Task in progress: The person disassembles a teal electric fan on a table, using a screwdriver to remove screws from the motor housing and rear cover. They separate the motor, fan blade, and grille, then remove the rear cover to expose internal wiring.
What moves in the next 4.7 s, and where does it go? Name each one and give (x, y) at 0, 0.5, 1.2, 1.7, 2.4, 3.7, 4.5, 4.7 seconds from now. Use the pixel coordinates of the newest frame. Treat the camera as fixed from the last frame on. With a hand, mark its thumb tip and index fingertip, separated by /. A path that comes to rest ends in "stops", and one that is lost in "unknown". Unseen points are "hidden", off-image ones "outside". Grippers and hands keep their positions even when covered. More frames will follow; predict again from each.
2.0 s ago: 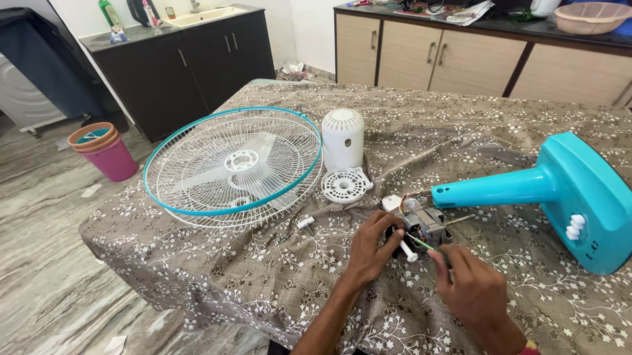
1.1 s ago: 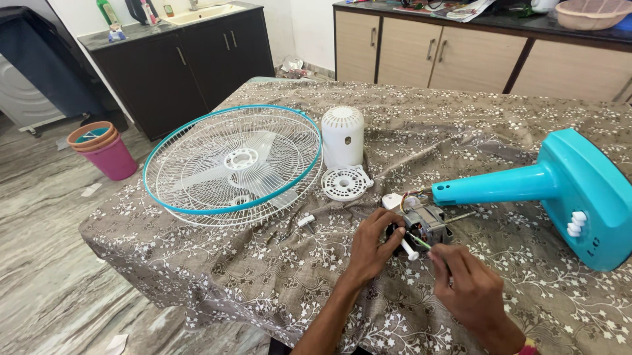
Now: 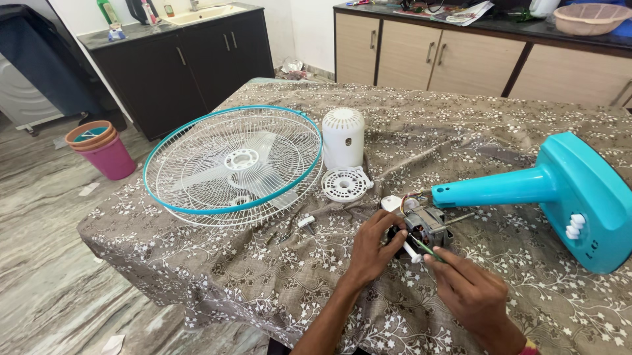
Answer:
right hand: (432, 265)/(430, 259) (438, 253)/(442, 245) (433, 258)/(440, 251) (433, 271)/(434, 269) (435, 260)/(447, 252) (428, 272)/(438, 252) (436, 264)/(437, 252) (435, 268)/(436, 261)

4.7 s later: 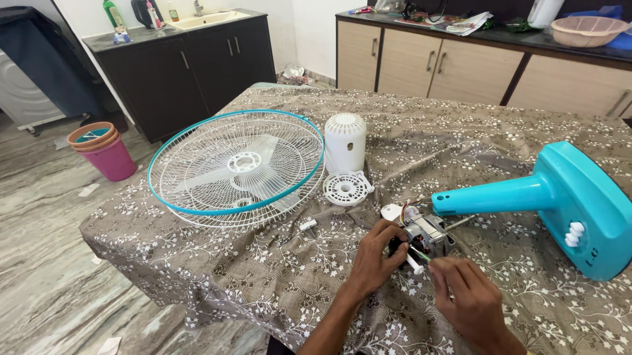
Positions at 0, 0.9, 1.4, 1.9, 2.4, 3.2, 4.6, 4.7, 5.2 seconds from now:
green-handled screwdriver: (427, 259) (430, 259) (429, 258) (452, 257) (443, 251) (448, 250) (459, 260) (458, 259) (465, 258)
white plastic oscillation knob: (414, 264) (414, 264) (414, 264) (414, 264) (422, 264) (429, 269) stops
left hand: (406, 246)/(405, 240) (407, 246)/(404, 242) (406, 247)/(404, 242) (407, 247)/(404, 241) (402, 252)/(407, 243) (413, 261)/(412, 247) stops
right hand: (434, 271)/(435, 264) (437, 273)/(438, 269) (437, 267)/(437, 260) (448, 262)/(460, 242) (423, 251)/(430, 252) (425, 249)/(432, 249) (429, 256)/(437, 250) (428, 256)/(434, 251) (437, 257)/(441, 250)

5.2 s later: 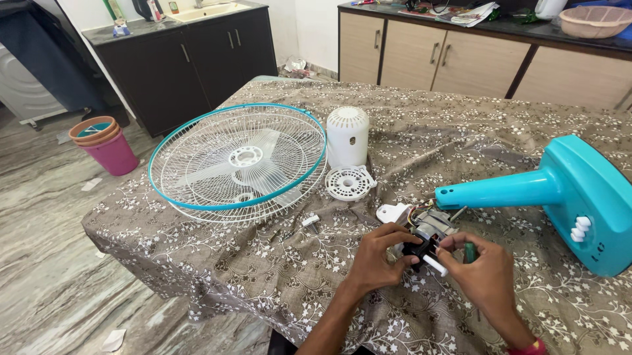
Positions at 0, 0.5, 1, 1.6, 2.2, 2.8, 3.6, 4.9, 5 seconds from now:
green-handled screwdriver: (470, 255) (456, 260) (461, 258) (460, 261) (454, 267) (447, 272) (463, 278) (441, 279) (443, 277)
white plastic oscillation knob: (436, 264) (434, 264) (432, 263) (432, 264) (431, 262) (431, 263) (444, 267) (415, 263) (417, 264)
thin white gear shaft: hidden hidden hidden hidden hidden hidden (409, 241) (383, 254) (383, 255)
black gearbox cover plate: (425, 251) (422, 252) (419, 252) (420, 253) (418, 253) (419, 254) (425, 257) (400, 267) (402, 261)
small white plastic gear: hidden hidden hidden hidden hidden hidden (419, 249) (394, 256) (393, 257)
small metal screw: hidden (418, 254) (296, 239) (278, 236) stops
left hand: (417, 262)/(419, 243) (416, 254)/(416, 247) (303, 237)/(304, 230) (282, 231)/(281, 230) (322, 238)/(323, 229) (402, 259)/(419, 232) (392, 251)/(406, 229) (396, 262)/(389, 251) (394, 261)/(386, 254)
right hand: (441, 254)/(445, 246) (424, 256)/(431, 249) (431, 251)/(434, 245) (431, 251)/(435, 249) (423, 285)/(430, 248) (428, 269)/(431, 247) (439, 270)/(450, 270) (415, 270)/(413, 260) (413, 270)/(414, 259)

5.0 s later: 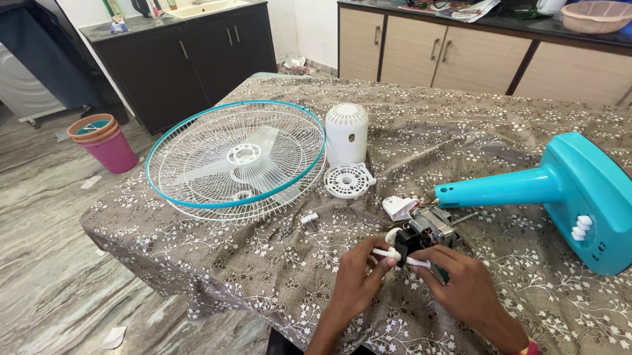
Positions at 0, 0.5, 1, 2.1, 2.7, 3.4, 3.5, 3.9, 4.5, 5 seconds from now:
green-handled screwdriver: (443, 275) (449, 270) (446, 272) (433, 270) (432, 272) (434, 292) (434, 295) (435, 307) stops
white plastic oscillation knob: (418, 262) (424, 259) (420, 261) (406, 262) (407, 257) (411, 260) (405, 254) (402, 245) (412, 257) (414, 256)
black gearbox cover plate: (402, 258) (403, 256) (402, 256) (397, 266) (391, 260) (394, 261) (389, 259) (386, 249) (396, 257) (397, 256)
small white plastic gear: (393, 254) (360, 234) (296, 229) stops
left hand: (394, 259)/(386, 252) (359, 239)/(363, 233) (298, 242)/(294, 226) (390, 256)/(378, 268) (385, 253)/(378, 262) (385, 259)/(383, 266) (380, 254)/(377, 264) (379, 250)/(376, 252) (392, 258)/(386, 260) (392, 258)/(391, 254)
right hand: (413, 268)/(414, 257) (421, 264)/(421, 251) (416, 268)/(417, 254) (406, 261)/(405, 260) (407, 264)/(406, 251) (423, 249)/(414, 271) (428, 248)/(418, 273) (411, 274)/(415, 267) (414, 261)/(417, 253) (412, 260)/(415, 250)

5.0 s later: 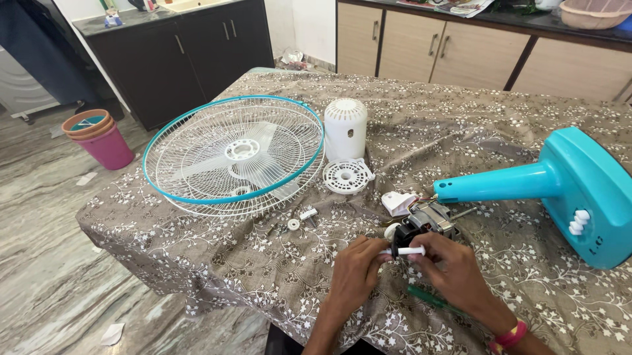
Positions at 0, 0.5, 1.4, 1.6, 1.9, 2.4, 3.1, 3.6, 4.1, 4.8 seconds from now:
black gearbox cover plate: (395, 251) (396, 252) (398, 252) (398, 260) (397, 257) (398, 258) (396, 256) (398, 258) (393, 255) (374, 251)
left hand: (390, 253)/(389, 249) (390, 255)/(388, 249) (391, 257)/(389, 249) (391, 257)/(388, 253) (390, 258)/(388, 251) (387, 257)/(388, 250) (387, 255)/(391, 247) (385, 257)/(391, 248) (380, 254)/(389, 245) (356, 243)/(370, 229)
right hand: (411, 255)/(413, 246) (410, 258)/(412, 249) (408, 258)/(409, 249) (406, 261)/(405, 251) (408, 257)/(410, 251) (407, 256)/(406, 251) (407, 258)/(408, 249) (411, 254)/(416, 258) (407, 258)/(408, 248) (405, 258)/(407, 256)

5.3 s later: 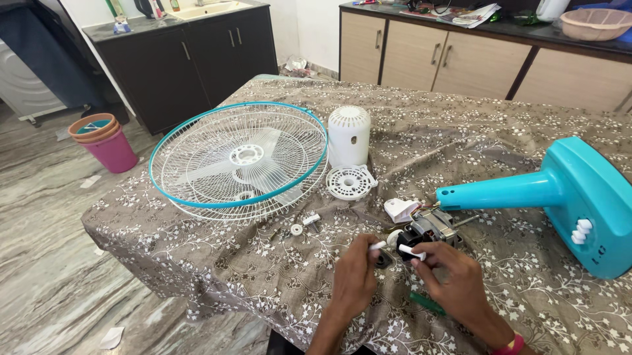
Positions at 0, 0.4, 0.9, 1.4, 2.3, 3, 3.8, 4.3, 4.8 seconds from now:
white plastic oscillation knob: (412, 252) (404, 254) (362, 237) (270, 234) hidden (267, 237) stops
thin white gear shaft: (377, 246) (393, 264) (358, 240) (266, 241) hidden (262, 243) stops
black gearbox cover plate: (382, 259) (382, 259) (382, 259) (382, 259) (382, 259) (365, 250) (291, 243) stops
left hand: (376, 247)/(375, 248) (403, 266)/(398, 258) (359, 239)/(356, 233) (272, 241)/(263, 237) (282, 242)/(280, 238) (367, 264)/(361, 243) (323, 257)/(339, 247) (410, 266)/(411, 234) (381, 246)/(385, 224)
right hand: (415, 262)/(418, 251) (413, 267)/(412, 253) (406, 270)/(407, 249) (397, 278)/(397, 263) (397, 282)/(394, 267) (399, 281)/(396, 266) (407, 268)/(407, 260) (458, 243)/(464, 219) (443, 248)/(451, 228)

